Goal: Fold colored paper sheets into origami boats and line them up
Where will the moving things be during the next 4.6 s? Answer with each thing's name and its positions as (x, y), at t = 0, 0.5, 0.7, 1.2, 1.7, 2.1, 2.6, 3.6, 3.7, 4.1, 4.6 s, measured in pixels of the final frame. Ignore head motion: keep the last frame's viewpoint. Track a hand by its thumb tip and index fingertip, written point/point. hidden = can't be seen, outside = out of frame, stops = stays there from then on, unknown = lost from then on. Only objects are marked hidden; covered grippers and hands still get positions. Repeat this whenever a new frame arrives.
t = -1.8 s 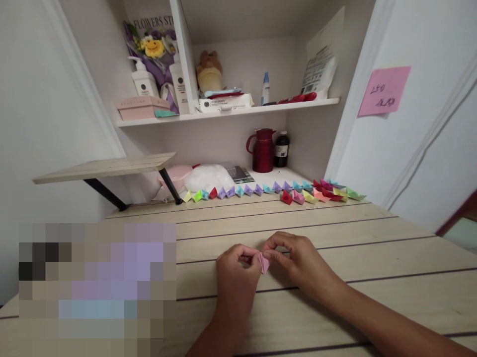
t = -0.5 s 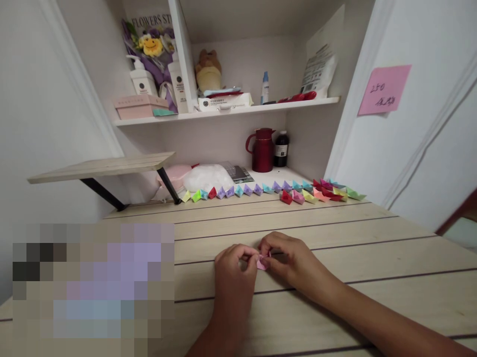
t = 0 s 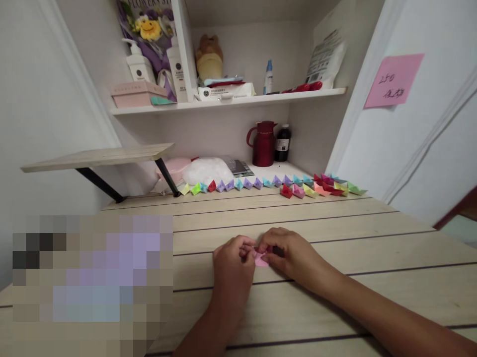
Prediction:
pink origami paper boat: (260, 259) (263, 257) (264, 257) (261, 260) (261, 257) (262, 261) (266, 254) (265, 245) (263, 245) stops
left hand: (250, 254)/(258, 248) (258, 257)/(258, 250) (262, 257)/(264, 253) (245, 256)/(260, 257) (258, 263)/(261, 261) (258, 267)/(261, 263) (252, 263)/(257, 260) (252, 255)/(259, 254) (251, 254)/(258, 256) (255, 248)/(257, 253) (251, 246)/(246, 231)
right hand: (267, 256)/(261, 257) (266, 255)/(265, 256) (266, 256)/(265, 256) (262, 258)/(265, 258) (267, 257)/(265, 257) (266, 259)/(268, 262) (275, 261)/(263, 239) (267, 255)/(267, 247) (267, 253)/(268, 249) (267, 241)/(271, 246) (268, 237)/(272, 237)

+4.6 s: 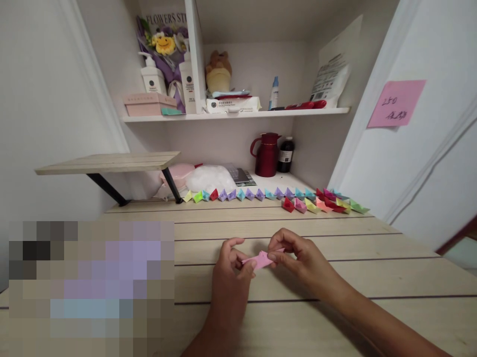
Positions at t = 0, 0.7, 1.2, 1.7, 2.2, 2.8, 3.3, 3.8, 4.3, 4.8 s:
pink origami paper boat: (262, 260) (262, 264) (249, 245) (261, 261) (269, 253) (269, 262) (262, 263) (261, 265) (258, 265) (268, 268)
left hand: (252, 262)/(247, 246) (257, 265)/(256, 274) (250, 250)/(250, 265) (259, 265)/(257, 274) (266, 268)/(260, 251) (259, 260)/(256, 263) (261, 265)/(259, 270) (255, 267)/(257, 271) (250, 281)/(257, 264) (268, 290)/(272, 292)
right hand: (269, 254)/(273, 254) (267, 250)/(262, 248) (273, 241)/(261, 257) (263, 261)/(266, 267) (275, 247)/(278, 258) (273, 256)/(273, 266) (267, 259)/(268, 268) (266, 262)/(267, 267) (277, 270)/(270, 259) (276, 253)/(270, 251)

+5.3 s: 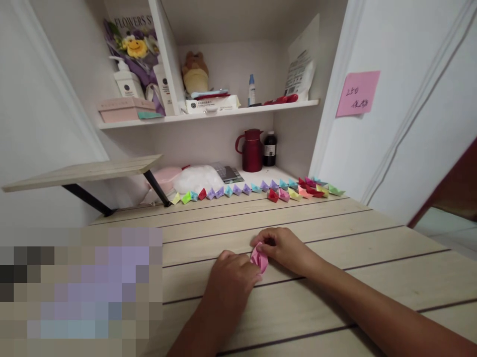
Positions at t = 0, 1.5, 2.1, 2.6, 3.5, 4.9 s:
left hand: (257, 273)/(259, 284) (250, 271)/(259, 257) (234, 264)/(237, 246) (240, 262)/(249, 254) (233, 261)/(236, 241) (254, 275)/(256, 251)
right hand: (261, 248)/(254, 250) (266, 262)/(265, 265) (261, 258)/(253, 253) (255, 262)/(248, 259) (266, 258)/(257, 241) (265, 224)/(258, 233)

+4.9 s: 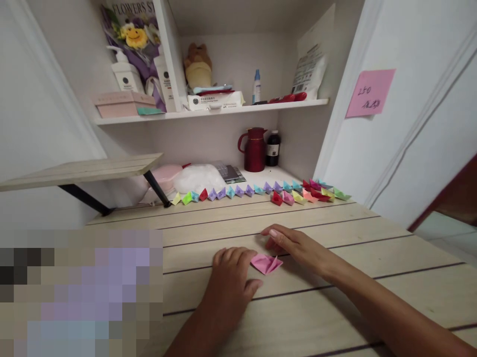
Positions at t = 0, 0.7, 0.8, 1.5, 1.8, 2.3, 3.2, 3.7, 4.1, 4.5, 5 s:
pink origami paper boat: (265, 264) (263, 265) (264, 266) (263, 263) (260, 260) (263, 261) (258, 262) stops
left hand: (258, 284)/(260, 259) (260, 286)/(262, 265) (268, 295)/(263, 263) (257, 285)/(262, 264) (260, 282)/(263, 265) (256, 275)/(264, 264) (256, 275)/(260, 261) (253, 275)/(261, 263) (255, 279)/(259, 268) (252, 271)/(264, 267) (257, 270)/(262, 274)
right hand: (271, 232)/(262, 240) (274, 244)/(272, 238) (271, 246)/(268, 239) (272, 260)/(272, 251) (275, 267)/(272, 263) (277, 265)/(269, 253) (266, 264)/(260, 264) (268, 261)/(261, 264) (261, 264)/(263, 264) (260, 266)/(260, 263) (259, 266)/(264, 270)

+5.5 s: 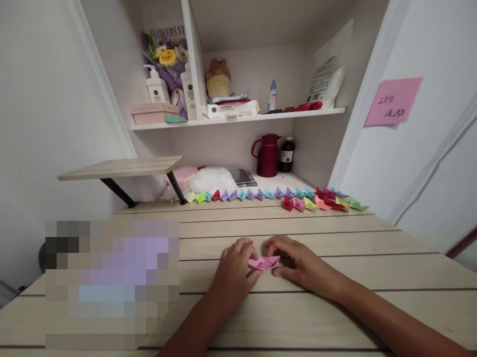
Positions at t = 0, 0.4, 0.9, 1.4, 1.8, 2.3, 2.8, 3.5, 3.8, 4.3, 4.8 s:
pink origami paper boat: (264, 263) (265, 264) (260, 266) (260, 265) (263, 260) (262, 259) (263, 261) (263, 253) (271, 221) (276, 203) (277, 205)
left hand: (256, 273)/(259, 264) (257, 275)/(263, 264) (257, 276)/(263, 266) (256, 276)/(260, 267) (254, 275)/(262, 258) (245, 271)/(256, 245) (240, 271)/(247, 255) (242, 266)/(245, 238) (242, 261)/(251, 258) (242, 262)/(252, 262) (243, 269)/(254, 267)
right hand: (275, 270)/(271, 261) (272, 266)/(267, 260) (267, 259)/(270, 269) (267, 257)/(268, 265) (284, 256)/(271, 241) (286, 264)/(272, 254) (280, 267)/(275, 262) (277, 258)/(277, 262) (288, 226)/(282, 227) (283, 206)/(283, 209) (283, 207)/(283, 209)

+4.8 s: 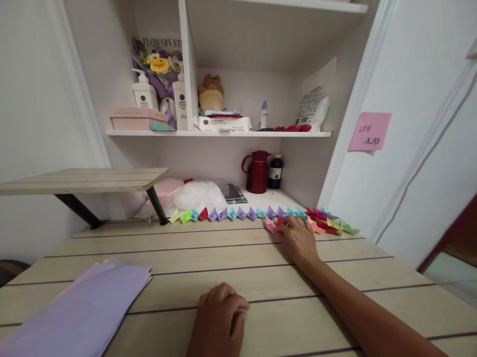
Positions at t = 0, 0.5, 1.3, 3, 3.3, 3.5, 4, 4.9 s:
right hand: (278, 230)/(278, 232) (277, 232)/(277, 230) (281, 233)/(278, 228) (283, 242)/(274, 240) (281, 241)/(274, 240) (280, 242)/(274, 240) (288, 257)/(279, 254) unknown

